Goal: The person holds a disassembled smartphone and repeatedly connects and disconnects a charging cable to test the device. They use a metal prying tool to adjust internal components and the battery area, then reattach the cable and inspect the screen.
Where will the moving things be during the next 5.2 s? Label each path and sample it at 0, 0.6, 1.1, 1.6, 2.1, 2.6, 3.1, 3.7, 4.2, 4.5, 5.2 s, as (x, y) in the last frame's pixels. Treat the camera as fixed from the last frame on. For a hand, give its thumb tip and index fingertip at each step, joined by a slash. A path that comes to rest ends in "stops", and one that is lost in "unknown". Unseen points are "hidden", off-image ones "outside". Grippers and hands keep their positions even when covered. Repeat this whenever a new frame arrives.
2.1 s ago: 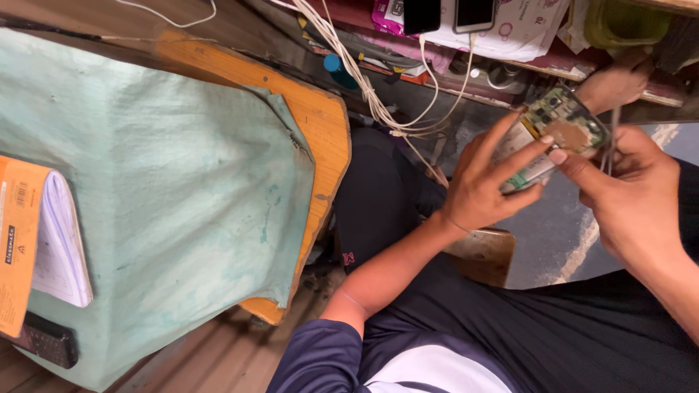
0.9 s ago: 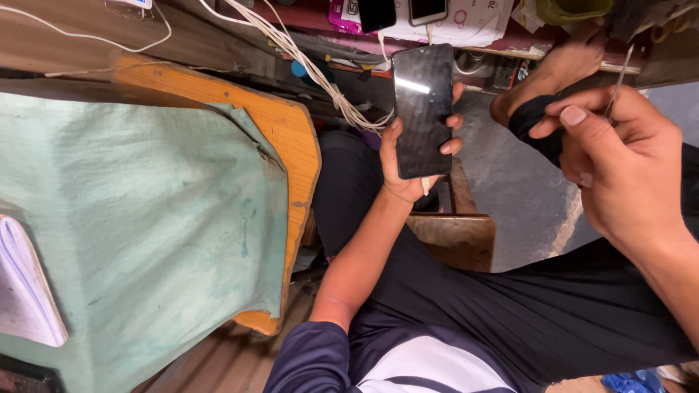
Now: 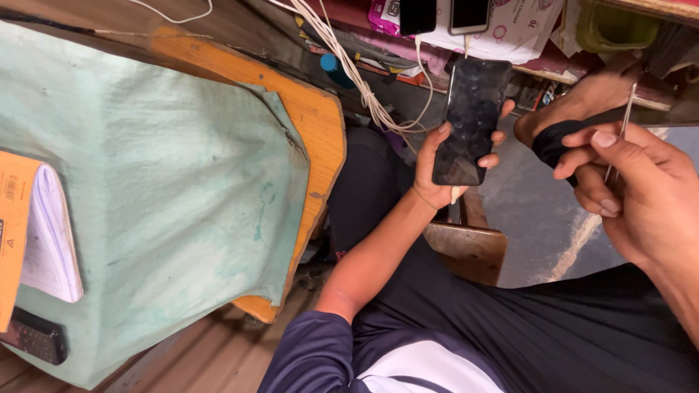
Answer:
disassembled smartphone: (471, 122) (472, 122) (476, 124) (504, 125) (536, 141) (603, 118) (611, 119) (595, 120) (536, 147) (524, 127) (546, 170)
thin metal prying tool: (623, 131) (618, 133) (612, 135) (564, 155) (585, 145) (671, 144) (695, 134) (618, 189) (594, 141) (582, 118) hidden
white charging cable: (454, 195) (454, 197) (454, 196) (423, 179) (434, 183) (506, 148) (503, 150) (508, 144) hidden hidden hidden
left hand: (447, 123)/(491, 103) (447, 124)/(489, 104) (458, 130)/(479, 104) (511, 164)/(502, 120) (542, 190)/(527, 132) (504, 157)/(502, 139) (507, 155)/(504, 138) (497, 153)/(509, 136) (506, 158)/(515, 135) (504, 149)/(507, 131) (511, 196)/(514, 184)
right hand: (607, 137)/(573, 143) (602, 137)/(571, 143) (594, 140)/(565, 145) (527, 164)/(530, 144) (551, 154)/(557, 168) (635, 136)/(633, 149) (636, 135)/(637, 149) (639, 137)/(622, 141) (561, 151)/(567, 162) (567, 127)/(547, 127) (438, 107)/(411, 114)

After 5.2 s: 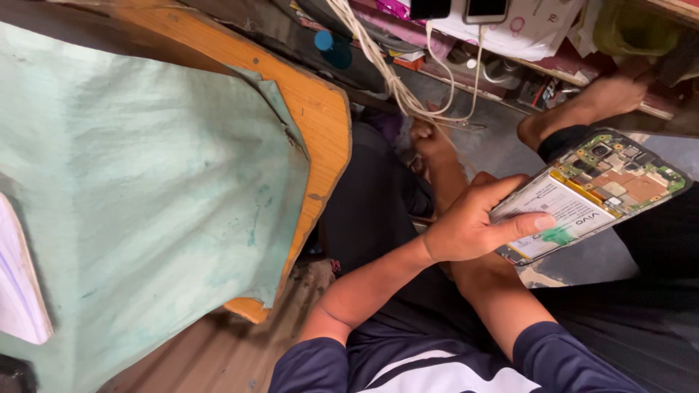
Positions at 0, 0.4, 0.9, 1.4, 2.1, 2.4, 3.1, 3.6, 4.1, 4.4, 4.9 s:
disassembled smartphone: (584, 199) (483, 126) (437, 111) (485, 122) (407, 116) (402, 129) (431, 155) (420, 155) (426, 154) (421, 102) (422, 92)
thin metal prying tool: hidden hidden hidden (563, 130) hidden hidden hidden hidden hidden hidden (524, 177)
white charging cable: (446, 122) (532, 181) (560, 160) (587, 210) (464, 235) (415, 240) (406, 246) (402, 247) (406, 250) (437, 227) (481, 203)
left hand: (544, 224)/(545, 208) (467, 152)/(472, 135) (433, 125)/(438, 108) (474, 127)/(485, 112) (399, 122)/(419, 107) (390, 142)/(415, 124) (412, 165)/(433, 141) (402, 163)/(429, 140) (408, 160)/(437, 136) (407, 116)/(427, 105) (409, 101)/(425, 89)
right hand: (446, 103)/(415, 107) (509, 115)/(487, 106) (535, 105)/(522, 95) (536, 129)/(524, 119) (466, 126)/(446, 122) (482, 89)/(463, 87) (512, 75)/(499, 77) (503, 80)/(489, 80) (478, 99)/(471, 105) (575, 109)/(568, 109) (501, 176)/(504, 158)

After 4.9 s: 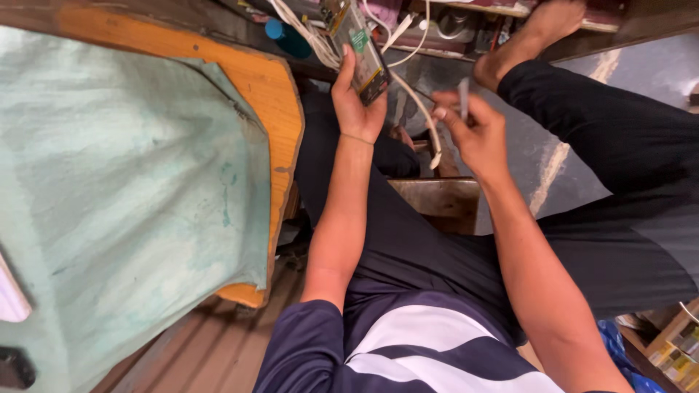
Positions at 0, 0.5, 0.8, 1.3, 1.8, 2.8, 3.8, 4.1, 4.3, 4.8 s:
disassembled smartphone: (355, 44) (353, 32) (355, 27) (378, 21) (379, 24) (382, 19) stops
thin metal prying tool: (464, 104) (410, 153) (452, 85) (479, 62) (468, 62) (459, 66) stops
white charging cable: (435, 142) (417, 152) (435, 100) (442, 69) (431, 70) (426, 73) stops
left hand: (345, 54)/(358, 40) (344, 41)/(356, 32) (355, 44)/(348, 22) (405, 64)/(378, 25) (409, 64)/(381, 29) (414, 64)/(388, 30) stops
right hand: (443, 108)/(443, 90) (417, 149)/(409, 140) (426, 103)/(423, 91) (446, 72)/(442, 65) (437, 74)/(432, 71) (432, 75)/(428, 73) (431, 76)/(428, 74) (433, 77)/(430, 74) (433, 77)/(430, 74) (431, 79)/(425, 78)

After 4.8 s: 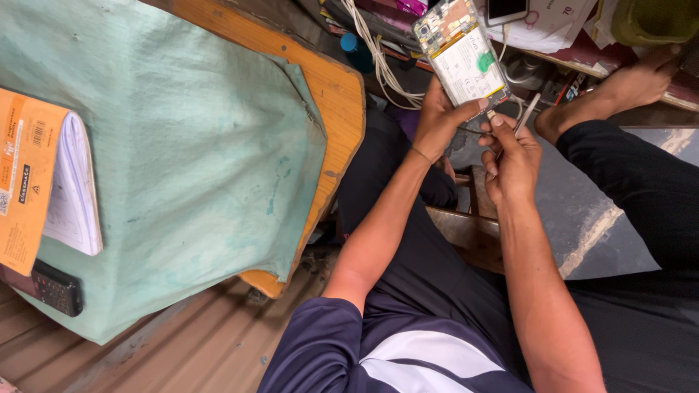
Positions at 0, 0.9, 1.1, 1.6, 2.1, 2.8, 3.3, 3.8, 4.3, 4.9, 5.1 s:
disassembled smartphone: (462, 55) (436, 55) (441, 59) (446, 62) (448, 64) (448, 63) (449, 63) (450, 64) (461, 66) (473, 72) (473, 72)
thin metal prying tool: (525, 117) (505, 126) (495, 124) (497, 124) (500, 123) (501, 124) (499, 125) (507, 124) (502, 119) stops
white charging cable: (493, 116) (456, 134) (459, 134) (463, 135) (464, 136) (465, 136) (466, 138) (467, 140) (464, 139) (469, 145) (469, 145)
left hand: (481, 104)/(467, 68) (428, 76)/(453, 70) (446, 78)/(449, 54) (458, 80)/(449, 57) (463, 82)/(452, 61) (465, 83)/(453, 61) (466, 83)/(454, 61) (466, 83)/(454, 61) (481, 90)/(460, 64) (490, 94)/(468, 70) (491, 95)/(469, 70)
right hand: (498, 120)/(492, 118) (481, 127)/(477, 130) (474, 128)/(467, 132) (476, 127)/(467, 132) (480, 126)/(472, 132) (481, 127)/(475, 133) (482, 130)/(475, 132) (494, 129)/(487, 129) (481, 125)/(482, 113) (478, 124)/(485, 107) (477, 124)/(485, 107)

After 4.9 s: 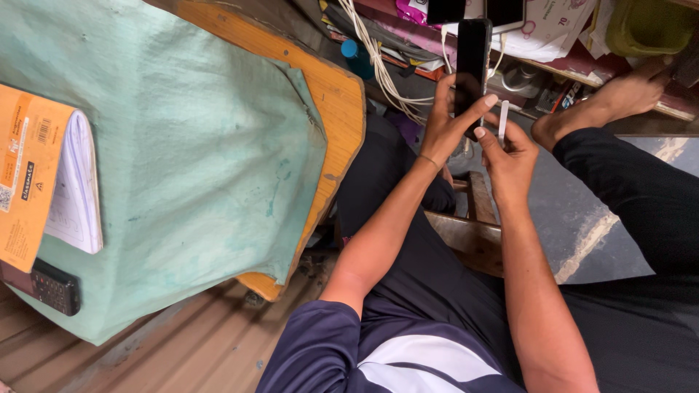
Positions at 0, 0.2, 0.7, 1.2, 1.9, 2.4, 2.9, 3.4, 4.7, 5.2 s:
disassembled smartphone: (472, 79) (472, 78) (473, 79) (468, 81) (473, 85) (472, 85) (475, 85) (476, 85) (476, 88) (486, 91)
thin metal prying tool: (502, 123) (503, 123) (503, 123) (512, 113) (533, 112) (531, 112) (530, 112) (528, 112) (538, 107) hidden
white charging cable: (467, 150) (468, 150) (468, 150) (462, 152) (465, 156) (464, 156) (466, 156) (466, 155) (463, 159) (469, 166)
left hand: (489, 101)/(467, 77) (489, 101)/(467, 77) (489, 101)/(470, 77) (471, 93)/(478, 74) (469, 102)/(494, 79) (469, 102)/(497, 79) (470, 103)/(497, 79) (469, 103)/(497, 78) (469, 107)/(502, 85) (459, 89)/(513, 85)
right hand: (477, 129)/(484, 113) (476, 129)/(483, 113) (477, 129)/(483, 114) (498, 125)/(500, 111) (525, 130)/(527, 109) (521, 129)/(523, 110) (520, 128)/(522, 110) (518, 128)/(521, 111) (536, 132)/(544, 100) unknown

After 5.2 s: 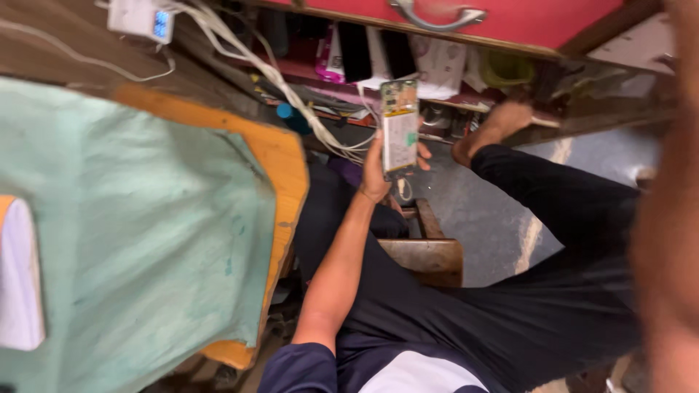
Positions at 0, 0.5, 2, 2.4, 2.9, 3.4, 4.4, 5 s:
disassembled smartphone: (400, 128) (396, 126) (415, 137) (415, 141) (416, 145) (415, 141) (407, 138) (396, 133)
left hand: (378, 129)/(420, 120) (368, 130)/(413, 116) (393, 142)/(428, 153) (393, 143)/(428, 150) (397, 143)/(433, 154) (411, 155)/(432, 155) (396, 151)/(427, 146) (399, 143)/(415, 149)

